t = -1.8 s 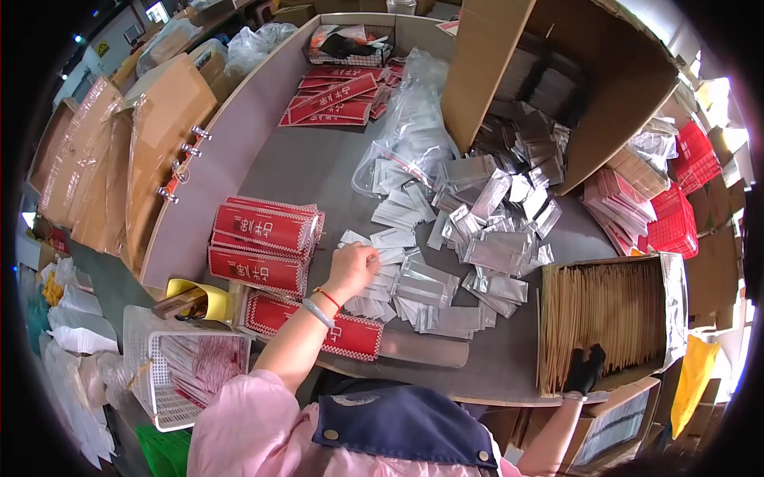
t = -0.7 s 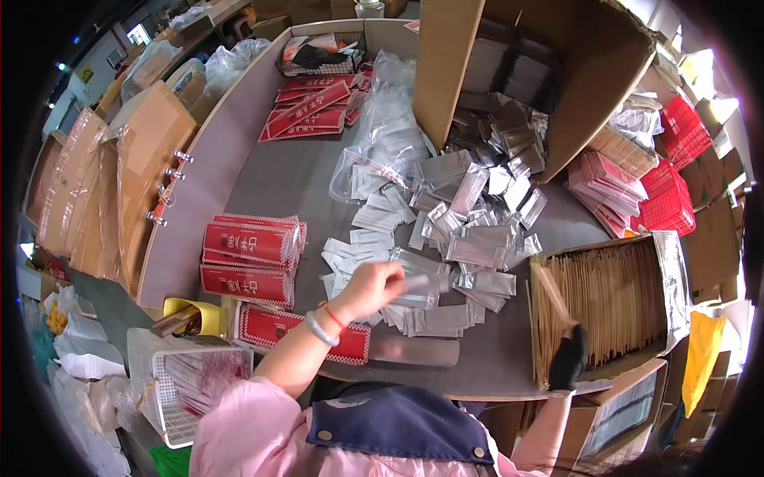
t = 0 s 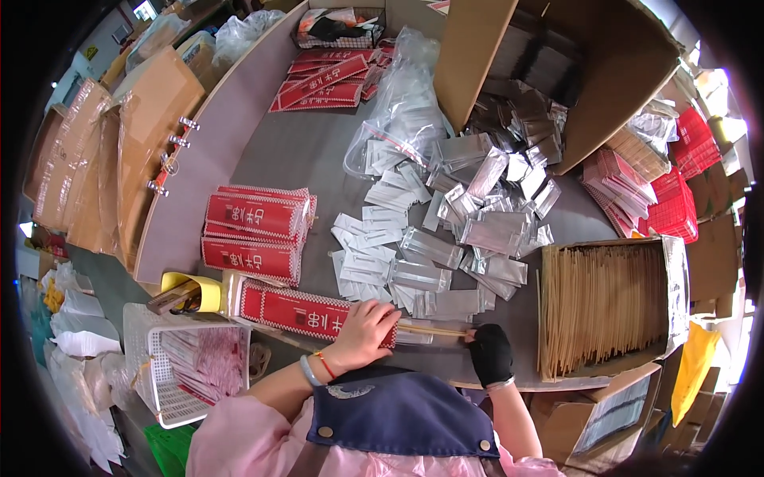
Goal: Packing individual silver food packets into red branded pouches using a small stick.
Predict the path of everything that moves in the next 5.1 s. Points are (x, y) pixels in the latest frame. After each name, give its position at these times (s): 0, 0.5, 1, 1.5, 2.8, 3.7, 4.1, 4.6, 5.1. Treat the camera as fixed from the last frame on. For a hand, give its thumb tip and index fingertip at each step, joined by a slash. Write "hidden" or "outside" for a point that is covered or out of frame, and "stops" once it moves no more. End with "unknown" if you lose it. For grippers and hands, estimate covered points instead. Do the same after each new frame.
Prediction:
flat metal guide plate: (432, 335) (429, 331) (436, 334) (395, 329) (431, 337) (431, 337) (431, 337) (431, 337) (443, 317)
red branded pouch: (315, 315) (306, 302) (252, 227) (252, 227) (252, 227) (252, 227) (252, 227) (252, 227) hidden
red branded pouch: hidden hidden (305, 312) (309, 311) (306, 310) (306, 310) (310, 311) (317, 313) (278, 247)
pair of wooden chopsticks: hidden hidden hidden hidden hidden (525, 302) (431, 322) (421, 326) hidden
small white and silver packets: hidden hidden hidden hidden (428, 274) (429, 264) (415, 331) (415, 335) hidden
left hand: (391, 348)/(399, 316) (386, 330)/(388, 330) (378, 325)/(355, 281) (374, 307)/(362, 268) (415, 280)/(422, 265) (414, 278)/(417, 256) (390, 341)/(396, 315) (396, 344)/(406, 312) (339, 282)/(342, 275)
right hand: (455, 336)/(455, 336) (432, 355)/(441, 322) (437, 355)/(452, 327) (395, 346)/(409, 310) (600, 332)/(607, 326) (505, 325)/(504, 318) (469, 339)/(466, 326) (438, 337)/(442, 328) (441, 341)/(456, 315)

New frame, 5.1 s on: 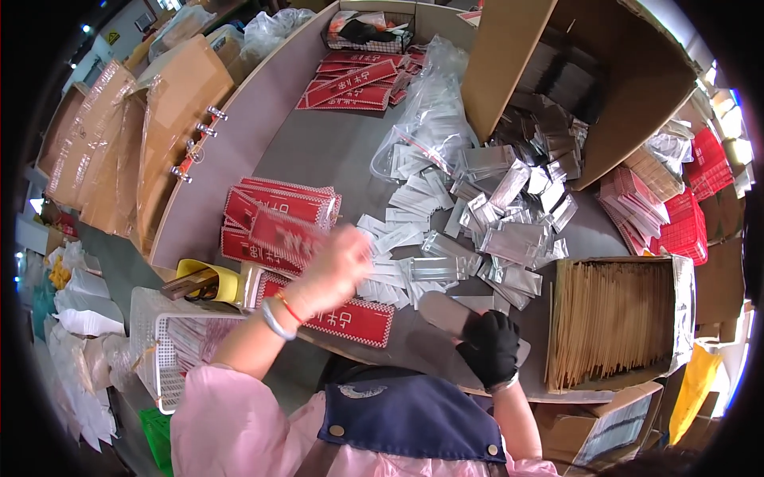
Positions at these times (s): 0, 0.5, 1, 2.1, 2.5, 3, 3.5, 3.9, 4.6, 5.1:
flat metal guide plate: (461, 321) (449, 344) (434, 340) (434, 340) (434, 340) (434, 340) (434, 340) (462, 322) (444, 344) (443, 339)
red branded pouch: (298, 242) (274, 216) (274, 216) (274, 216) (274, 216) (274, 216) (274, 216) hidden hidden hidden
red branded pouch: (327, 314) (321, 309) (323, 308) (323, 308) (323, 308) (323, 306) (335, 311) (299, 241) (276, 196) (276, 196)
pair of wooden chopsticks: hidden hidden hidden hidden hidden (440, 342) (424, 321) hidden hidden hidden
small white and silver packets: hidden hidden hidden (390, 254) (451, 270) (430, 340) hidden hidden hidden hidden
left hand: (358, 281)/(362, 275) (393, 329)/(372, 281) (380, 278)/(381, 260) (385, 268)/(380, 261) (429, 275)/(428, 264) (392, 346)/(402, 314) (413, 342)/(426, 315) (361, 286)/(370, 281) (391, 332)/(371, 282) (412, 288)/(418, 270)
right hand: (453, 346)/(470, 321) (441, 362)/(455, 335) (506, 328)/(522, 311) (593, 343)/(597, 340) (603, 348)/(611, 340) (477, 355)/(474, 340) (425, 343)/(435, 325) (456, 351)/(472, 331) (442, 364)/(458, 341) (466, 335)/(485, 313)

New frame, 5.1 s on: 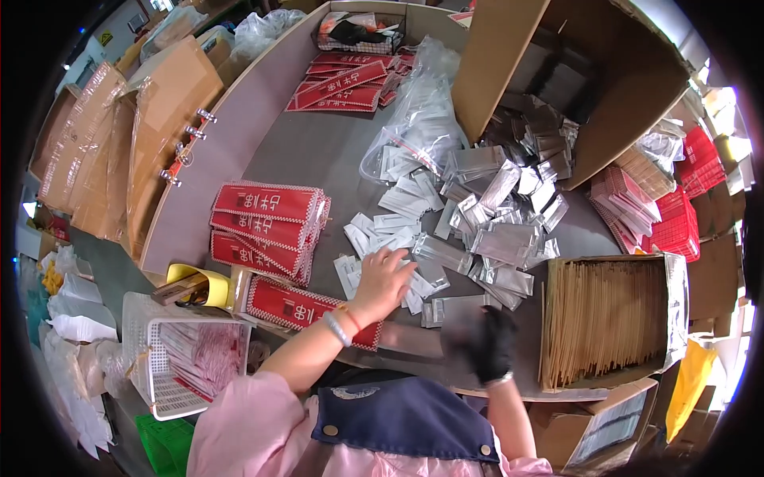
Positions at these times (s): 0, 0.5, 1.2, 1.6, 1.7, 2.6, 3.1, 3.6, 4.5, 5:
flat metal guide plate: (418, 341) (418, 341) (418, 341) (418, 341) (418, 341) (446, 335) (404, 338) (433, 341) stops
red branded pouch: (312, 312) (312, 312) (312, 312) (321, 315) (334, 317) (263, 220) stops
small white and silver packets: hidden (449, 252) (421, 344) (423, 344) hidden hidden hidden hidden hidden hidden
small white and silver packets: hidden hidden hidden hidden hidden hidden hidden (412, 295) (454, 294) (427, 341)
left hand: (405, 290)/(410, 273) (435, 262)/(439, 245) (387, 351)/(397, 318) (398, 350)/(410, 319) (402, 349)/(414, 320) (381, 331)/(364, 287) (379, 334)/(359, 286) (403, 295)/(410, 285) (436, 301)/(440, 287) (400, 349)/(410, 325)
right hand: (460, 337)/(478, 315) (586, 349)/(593, 343) (481, 360)/(480, 348) (459, 345)/(461, 340) (439, 345)/(443, 335) (445, 360)/(462, 334) (400, 361)/(415, 329) (550, 336)/(565, 329) (579, 338)/(586, 337) (512, 349)/(509, 339)

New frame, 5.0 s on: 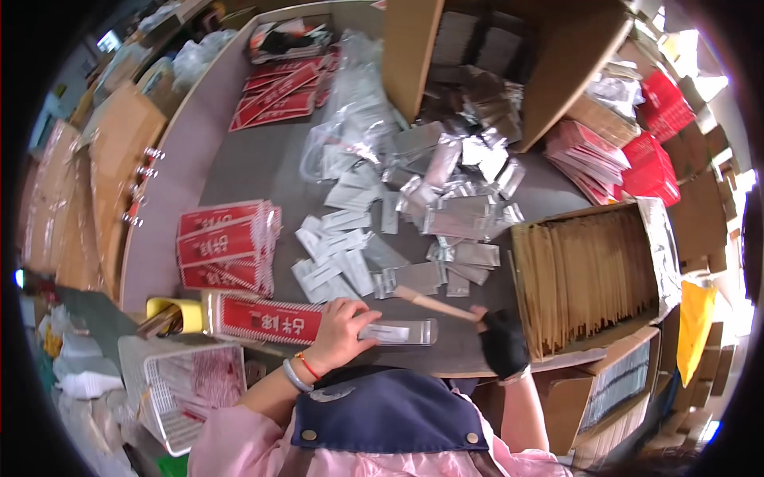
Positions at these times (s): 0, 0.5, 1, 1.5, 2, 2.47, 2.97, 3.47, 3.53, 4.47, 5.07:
flat metal guide plate: (399, 334) (399, 334) (396, 316) (404, 331) (374, 331) (393, 331) (393, 331) (393, 331) (393, 331) (409, 314) (437, 321)
stack of red pouches: (227, 248) (227, 248) (227, 248) (227, 248) (227, 248) (227, 248) (227, 248) (227, 248) (227, 248) (227, 248) (248, 202)
red branded pouch: (284, 322) (289, 325) (266, 288) (218, 237) (218, 237) (218, 237) (218, 237) (218, 237) (218, 237) (218, 237) hidden
red branded pouch: hidden hidden hidden (282, 322) (279, 323) (279, 323) (279, 323) (268, 320) (274, 322) (262, 295) (248, 183)
pair of wooden chopsticks: (438, 305) (402, 326) hidden hidden hidden hidden hidden hidden hidden hidden hidden
pair of wooden chopsticks: hidden hidden hidden hidden hidden hidden hidden (420, 306) (404, 327) hidden hidden
small white and silver packets: hidden hidden hidden hidden hidden hidden (425, 277) (382, 329) (387, 330) hidden hidden
left hand: (371, 345)/(375, 319) (366, 349)/(367, 315) (331, 312)/(333, 311) (350, 332)/(315, 292) (352, 301)/(356, 273) (380, 279)/(378, 278) (415, 279)/(411, 274) (355, 347)/(352, 309) (350, 348)/(348, 313) (324, 308)/(326, 308) (285, 237)/(253, 181)
right hand: (484, 326)/(479, 315) (424, 333)/(426, 326) (408, 343)/(419, 314) (409, 351)/(419, 320) (399, 331)/(406, 303) (557, 287)/(556, 279) (425, 182)/(415, 176) (461, 321)/(454, 308) (449, 332)/(443, 320) (418, 335)/(427, 318) (433, 337)/(449, 318)

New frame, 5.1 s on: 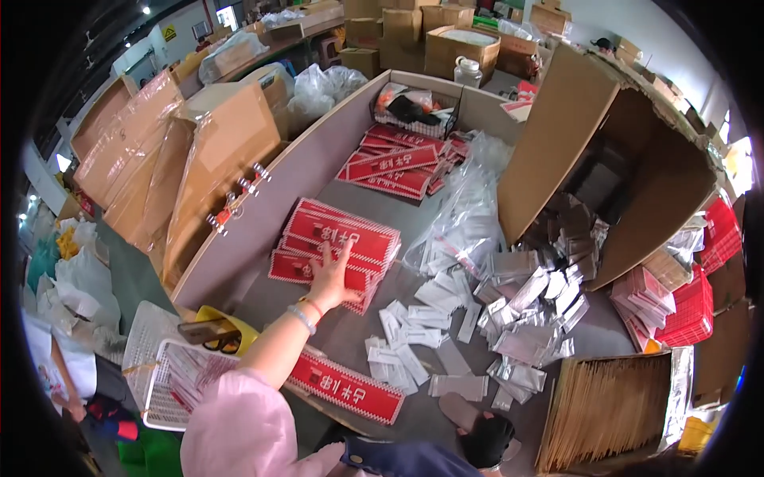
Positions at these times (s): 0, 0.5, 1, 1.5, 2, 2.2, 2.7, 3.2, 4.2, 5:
flat metal guide plate: (468, 419) (467, 415) (451, 419) (438, 423) (430, 421) (430, 421) (430, 421) (430, 421) (456, 414) (407, 411)
stack of red pouches: (334, 254) (383, 180) stops
red branded pouch: (340, 236) (370, 185) stops
red branded pouch: (341, 386) (341, 386) (327, 379) (327, 378) (329, 379) (329, 379) (329, 379) (331, 378) (319, 298) (318, 281)
small white and silver packets: hidden hidden hidden hidden hidden (415, 357) (462, 388) (427, 419) hidden hidden
left hand: (359, 301)/(348, 239) (393, 365)/(406, 346) (377, 426)/(397, 409) (389, 404)/(375, 366) (402, 367)/(409, 355) (409, 363)/(409, 355) (447, 388)/(451, 375) (393, 422)/(407, 397) (371, 355)/(375, 337) (392, 406)/(379, 359)
right hand: (459, 431)/(480, 419) (460, 431)/(481, 418) (446, 441)/(465, 421) (431, 439)/(449, 416) (496, 413)/(512, 400) (589, 427)/(599, 424) (588, 425)/(597, 419) (474, 438)/(472, 426) (453, 434)/(475, 413) (395, 427)/(411, 401)

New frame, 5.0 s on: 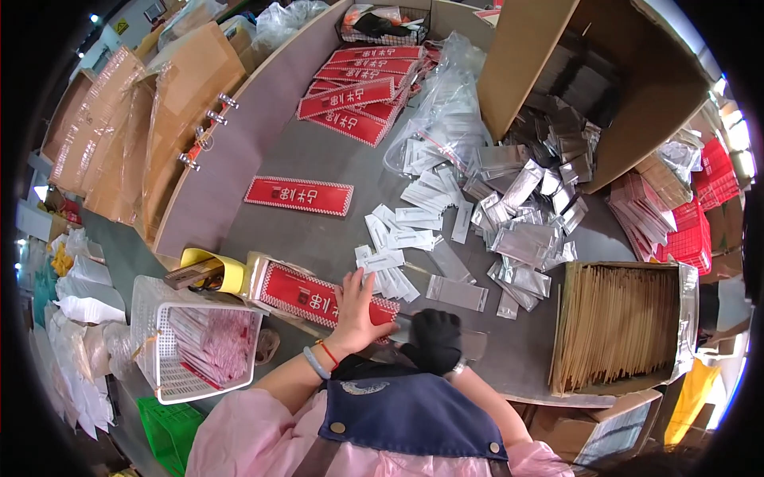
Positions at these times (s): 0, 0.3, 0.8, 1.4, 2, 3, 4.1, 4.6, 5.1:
flat metal guide plate: (411, 330) (436, 337) (436, 337) (436, 337) (436, 337) (452, 344) (440, 336) stops
red branded pouch: (326, 301) (324, 304) (324, 304) (327, 304) (348, 312) (295, 200) stops
pair of wooden chopsticks: hidden hidden hidden (499, 316) (433, 329) hidden hidden hidden hidden
pair of wooden chopsticks: hidden hidden hidden hidden hidden hidden hidden (626, 307) (449, 336)
small white and silver packets: hidden (389, 256) (463, 299) (433, 336) hidden hidden hidden hidden hidden
small white and silver packets: hidden hidden hidden hidden hidden hidden (458, 267) (479, 276) (436, 336)
left hand: (394, 326)/(374, 274) (384, 266)/(383, 261) (448, 306)/(451, 287) (417, 341)/(422, 320) (416, 341)/(429, 312) (398, 328)/(377, 280) (446, 271)/(451, 260) (465, 286)/(468, 277) (395, 342)/(405, 311)
right hand: (400, 349)/(414, 318) (516, 331)/(536, 317) (591, 349)/(601, 344) (525, 344)/(522, 341) (441, 341)/(447, 330) (449, 362)/(465, 335) (594, 340)/(596, 340) (611, 343)/(612, 339) (486, 352)/(485, 340)

